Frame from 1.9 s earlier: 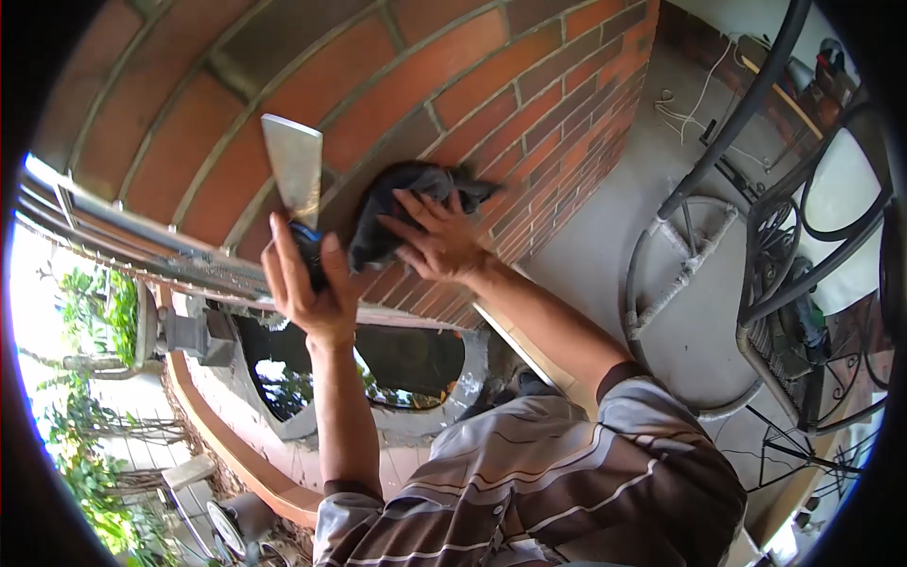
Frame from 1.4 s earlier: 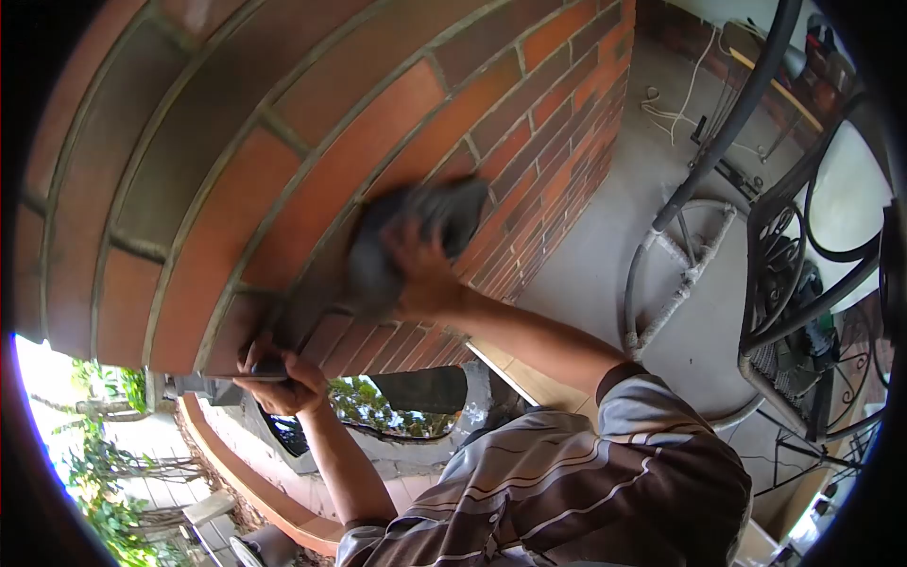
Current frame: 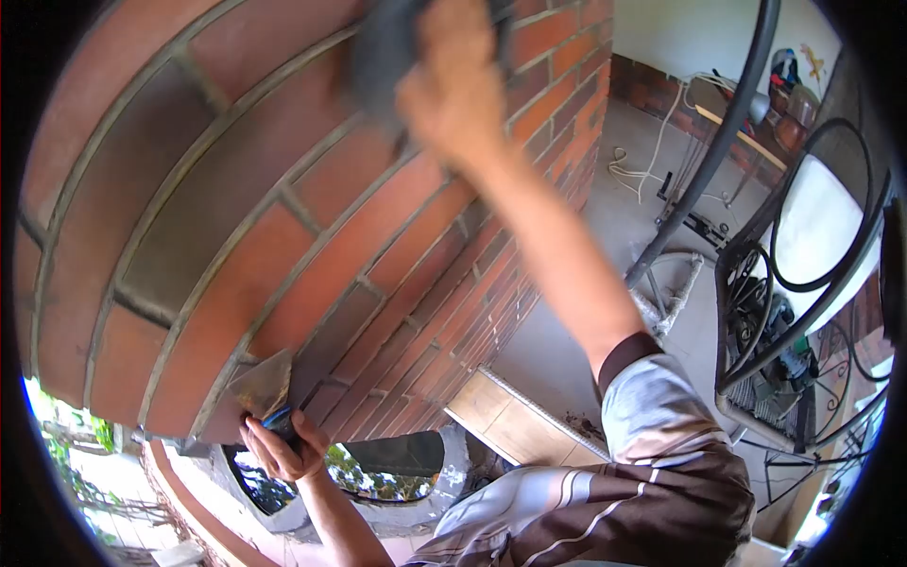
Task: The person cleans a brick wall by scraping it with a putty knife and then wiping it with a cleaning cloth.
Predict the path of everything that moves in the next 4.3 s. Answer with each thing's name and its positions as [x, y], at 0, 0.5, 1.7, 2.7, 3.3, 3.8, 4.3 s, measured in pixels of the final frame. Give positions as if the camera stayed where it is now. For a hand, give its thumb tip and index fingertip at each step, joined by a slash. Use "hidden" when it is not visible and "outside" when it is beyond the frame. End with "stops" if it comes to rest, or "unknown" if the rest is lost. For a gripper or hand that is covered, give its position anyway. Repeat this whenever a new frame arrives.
putty knife with blue and black handle: [272, 405] [281, 400] [288, 388] [288, 377] [299, 379] [295, 382] [305, 379]
dark gray cleaning cloth: [418, 50] [353, 112] outside [457, 314] [441, 341] [435, 396] [504, 285]
left hand: [287, 413]/[243, 415] [292, 409]/[248, 405] [291, 411]/[252, 401] [290, 399]/[256, 394] [297, 391]/[268, 384] [302, 385]/[274, 380] [310, 384]/[285, 379]
right hand: [418, 66]/[430, 33] [348, 156]/[349, 89] outside [442, 318]/[456, 289] [412, 351]/[425, 330] [438, 371]/[424, 368] [510, 275]/[506, 266]

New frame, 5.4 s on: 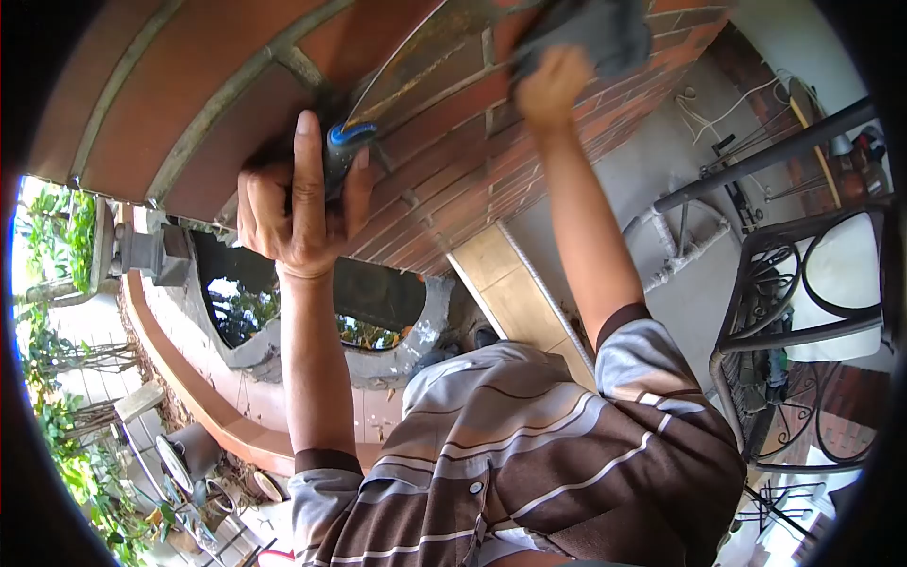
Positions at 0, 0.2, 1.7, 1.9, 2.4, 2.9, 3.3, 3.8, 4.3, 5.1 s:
putty knife with blue and black handle: [361, 116] [368, 116] [360, 110] [354, 114] [353, 112] [358, 108] [357, 110] [359, 111] [363, 93] [315, 158]
dark gray cleaning cloth: [584, 40] [584, 14] outside [519, 46] [522, 41] [544, 13] [546, 19] [562, 14] outside [475, 90]
left hand: [354, 146]/[312, 110] [352, 147]/[308, 108] [342, 160]/[286, 145] [342, 160]/[284, 148] [347, 155]/[290, 145] [344, 153]/[296, 139] [346, 152]/[294, 139] [345, 155]/[296, 144] [350, 145]/[304, 132] [326, 197]/[264, 179]
right hand: [537, 46]/[545, 37] [514, 40]/[530, 17] outside [486, 67]/[492, 25] [501, 54]/[504, 19] [522, 33]/outside [544, 18]/outside [554, 15]/outside [563, 1]/outside [434, 131]/[429, 82]

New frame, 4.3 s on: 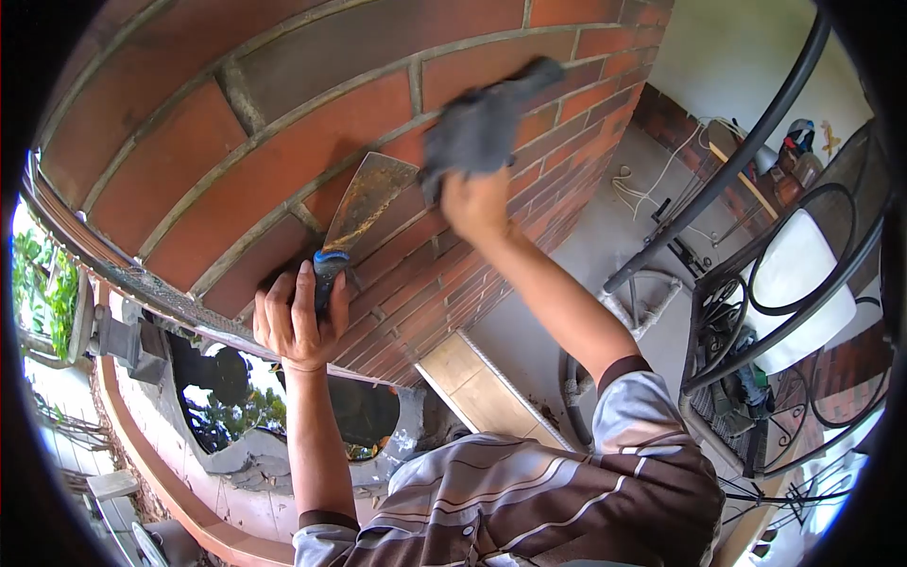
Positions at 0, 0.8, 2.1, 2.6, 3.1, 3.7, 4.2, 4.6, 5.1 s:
putty knife with blue and black handle: [343, 235] [315, 280] [425, 406] [447, 435] [448, 424] [454, 416] [465, 405] [471, 404] [503, 418]
dark gray cleaning cloth: [478, 130] [420, 223] [474, 443] [448, 457] [453, 450] [445, 432] [452, 420] [472, 432] [490, 448]
left hand: [335, 271]/[306, 261] [322, 307]/[281, 292] [417, 431]/[407, 419] [439, 472]/[434, 445] [451, 465]/[440, 442] [460, 456]/[443, 426] [464, 455]/[449, 422] [465, 454]/[457, 419] [485, 465]/[485, 445]
right hand: [477, 144]/[483, 101] [393, 258]/[386, 219] [487, 429]/[474, 422] [448, 437]/[435, 444] [448, 437]/[443, 436] [455, 411]/[441, 409] [461, 405]/[455, 403] [463, 415]/[461, 416] [478, 432]/[474, 434]

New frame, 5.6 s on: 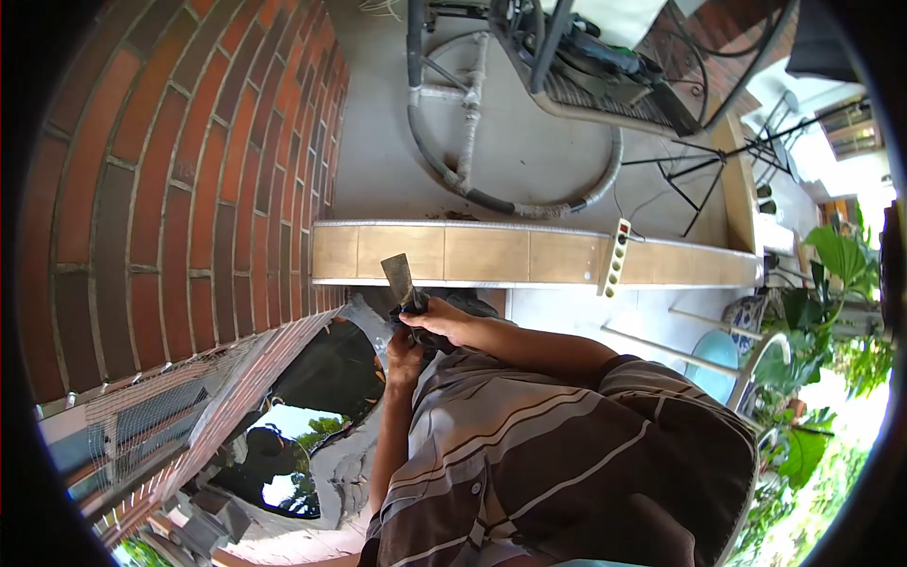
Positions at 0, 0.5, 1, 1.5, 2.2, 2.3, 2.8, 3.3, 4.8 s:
putty knife with blue and black handle: [404, 292] [425, 320] [443, 309] [440, 301] [450, 345] [441, 349] [434, 347] [506, 290] [760, 238]
dark gray cleaning cloth: [422, 323] [443, 350] [466, 340] [469, 323] [503, 334] [505, 338] [731, 392] [748, 376] [727, 402]
left hand: [427, 341]/[420, 319] [437, 357]/[443, 346] [453, 349]/[448, 335] [450, 337]/[446, 329] [436, 378]/[423, 377] [432, 379]/[420, 378] [431, 372]/[415, 371] [504, 312]/[489, 312] [761, 251]/[753, 247]
right hand: [399, 318]/[404, 319] [420, 341]/[423, 337] [449, 339]/[442, 332] [458, 327]/[452, 321] [506, 369]/[507, 358] [503, 374]/[502, 363] [724, 382]/[728, 387] [740, 381]/[743, 385] [722, 412]/[726, 411]

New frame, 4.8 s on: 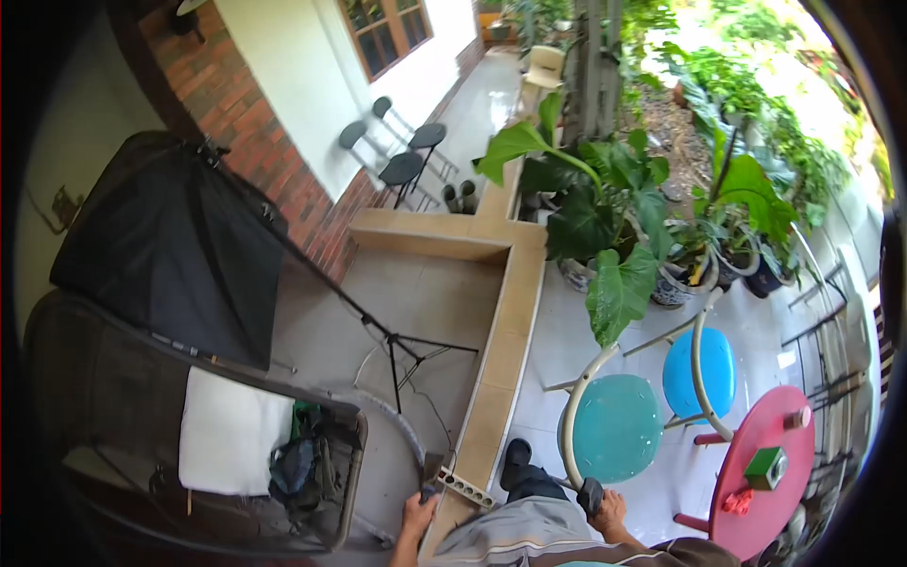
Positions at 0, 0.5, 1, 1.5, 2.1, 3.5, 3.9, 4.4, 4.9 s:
putty knife with blue and black handle: [429, 482] [406, 428] [406, 302] [390, 221] [358, 235] [278, 193] [271, 197] [260, 178] [233, 151]
dark gray cleaning cloth: [590, 496] [591, 494] hidden hidden hidden [333, 158] [309, 156] [286, 134] [246, 63]
left hand: [438, 496]/[433, 503] [417, 446]/[413, 454] [413, 320]/[413, 324] [397, 226]/[398, 230] [365, 234]/[367, 242] [284, 189]/[285, 193] [278, 193]/[277, 196] [267, 174]/[267, 177] [241, 148]/[240, 150]
right hand: [591, 510]/[595, 503] [591, 511]/[595, 501] [591, 504]/[595, 498] [545, 296]/[548, 294] [473, 200]/[474, 205] [334, 146]/[329, 156] [310, 146]/[307, 154] [289, 128]/[286, 135] [244, 71]/[241, 66]

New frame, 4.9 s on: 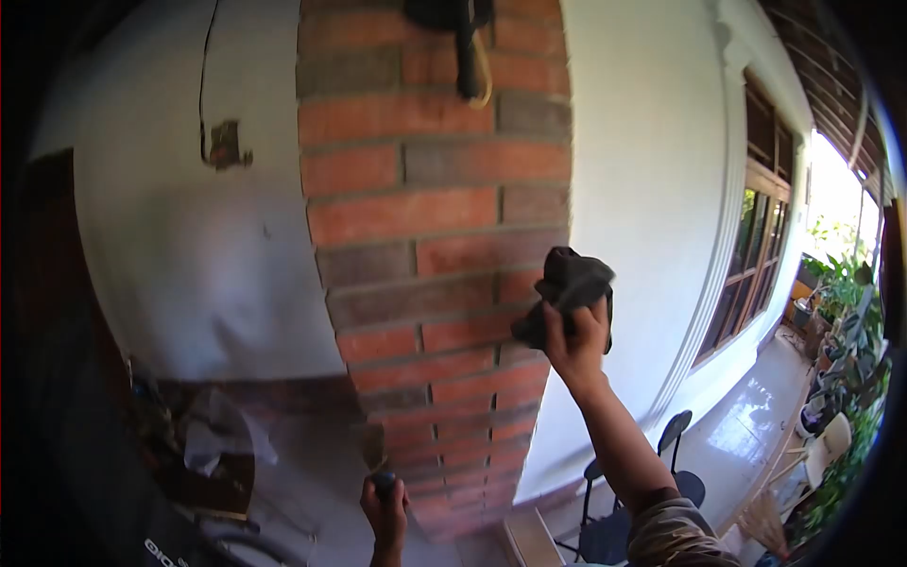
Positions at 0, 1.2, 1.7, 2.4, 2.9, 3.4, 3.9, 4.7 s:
putty knife with blue and black handle: [380, 471] [383, 464] [387, 474] [388, 481] [388, 476] [394, 467] [396, 463] [403, 467]
dark gray cleaning cloth: [570, 295] [532, 175] [485, 232] [524, 243] [524, 256] [521, 253] [500, 271] [484, 319]
left hand: [399, 483]/[393, 483] [399, 479]/[394, 475] [397, 483]/[400, 477] [396, 490]/[402, 485] [394, 481]/[400, 475] [400, 474]/[407, 465] stops
right hand: [546, 313]/[550, 292] [496, 182]/[501, 154] [442, 253]/[442, 234] [484, 267]/[484, 247] [469, 287]/[474, 266] [466, 299]/[467, 276] [454, 316]/[454, 292] [447, 332]/[451, 308]

